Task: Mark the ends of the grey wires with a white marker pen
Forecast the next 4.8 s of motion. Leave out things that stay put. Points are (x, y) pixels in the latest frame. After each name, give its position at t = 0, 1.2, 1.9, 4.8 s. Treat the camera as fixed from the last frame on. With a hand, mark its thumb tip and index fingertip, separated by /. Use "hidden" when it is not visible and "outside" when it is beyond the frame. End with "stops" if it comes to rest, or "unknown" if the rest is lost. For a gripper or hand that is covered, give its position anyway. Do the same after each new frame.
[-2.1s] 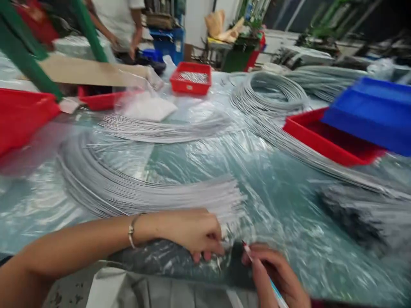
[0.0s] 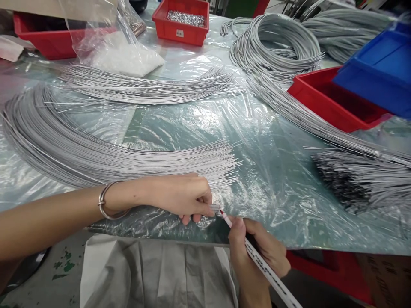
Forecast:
white marker pen: (261, 263) (260, 268) (268, 279) (316, 219)
left hand: (217, 216)/(196, 222) (217, 216)/(196, 221) (217, 216)/(195, 220) (160, 157)/(159, 152)
right hand: (235, 214)/(228, 224) (232, 216)/(226, 233) (234, 217)/(225, 231) (312, 195)/(286, 190)

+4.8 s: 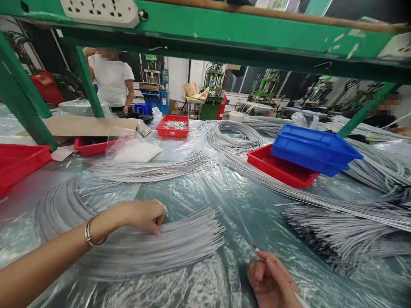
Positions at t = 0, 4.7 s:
white marker pen: (283, 281) (273, 246)
small bunch of grey wires: (161, 233) (189, 281)
left hand: (157, 229)/(156, 224) (181, 286)/(177, 304)
right hand: (269, 255)/(258, 253) (243, 237)/(238, 221)

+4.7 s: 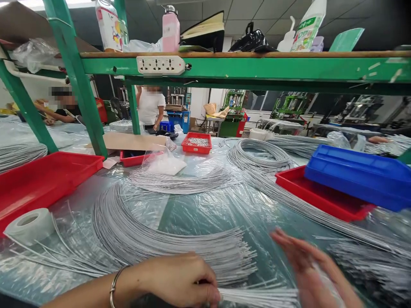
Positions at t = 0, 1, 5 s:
white marker pen: (318, 275) (324, 300) outside
small bunch of grey wires: (225, 296) (236, 270) (225, 288)
left hand: (218, 298)/outside (236, 271)/(228, 294) (227, 295)/outside
right hand: (281, 259)/(273, 243) (274, 241)/(267, 234) (230, 271)/outside

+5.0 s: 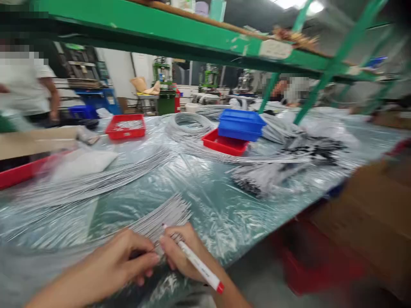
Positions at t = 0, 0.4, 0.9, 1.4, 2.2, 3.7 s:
white marker pen: (193, 259) (202, 250) (172, 262) (192, 252) (194, 261) (227, 277)
small bunch of grey wires: (159, 252) (161, 235) (158, 228) (161, 244) (163, 228) (182, 256)
left hand: (160, 256)/(150, 278) (161, 239)/(152, 262) (160, 229)/(158, 244) (165, 248)/(167, 263) (166, 229)/(158, 250) (185, 261)/(171, 275)
right hand: (159, 236)/(170, 260) (173, 236)/(172, 216) (162, 238)/(160, 212) (156, 240)/(172, 253) (177, 228)/(169, 208) (199, 245)/(200, 267)

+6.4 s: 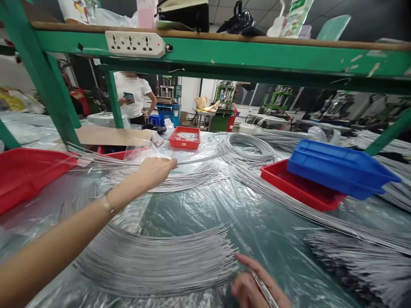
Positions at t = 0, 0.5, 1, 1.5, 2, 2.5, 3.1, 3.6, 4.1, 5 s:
small bunch of grey wires: hidden hidden (177, 230) (181, 257) (203, 303) outside outside (213, 307) (211, 298) outside
left hand: (171, 168)/(170, 169) (179, 205)/(174, 210) (174, 230)/(165, 235) (173, 262)/(167, 275) outside outside outside outside (215, 307)/outside outside

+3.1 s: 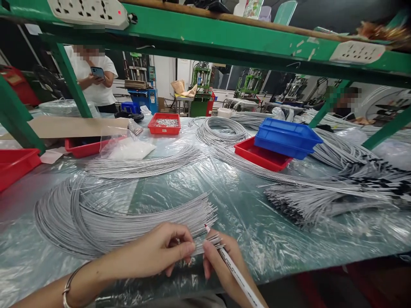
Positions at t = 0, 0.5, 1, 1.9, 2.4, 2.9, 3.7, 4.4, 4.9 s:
white marker pen: (234, 270) (235, 267) (220, 268) (230, 269) (233, 271) (209, 271) (232, 267) (237, 266) (240, 267)
small bunch of grey wires: (198, 248) (198, 242) (196, 237) (196, 246) (198, 240) (197, 228) (194, 246) (198, 246) (205, 242)
left hand: (197, 247)/(189, 259) (199, 251)/(190, 265) (199, 240)/(188, 255) (199, 249)/(189, 269) (200, 243)/(190, 262) (200, 228)/(194, 243) (192, 245)/(188, 258) (196, 246)/(191, 266) (208, 247)/(196, 264)
right hand: (201, 238)/(202, 258) (211, 233)/(201, 232) (206, 236)/(210, 211) (198, 233)/(206, 257) (202, 227)/(203, 247) (200, 236)/(201, 213) (201, 233)/(211, 254) (204, 234)/(214, 251) (207, 228)/(218, 249)

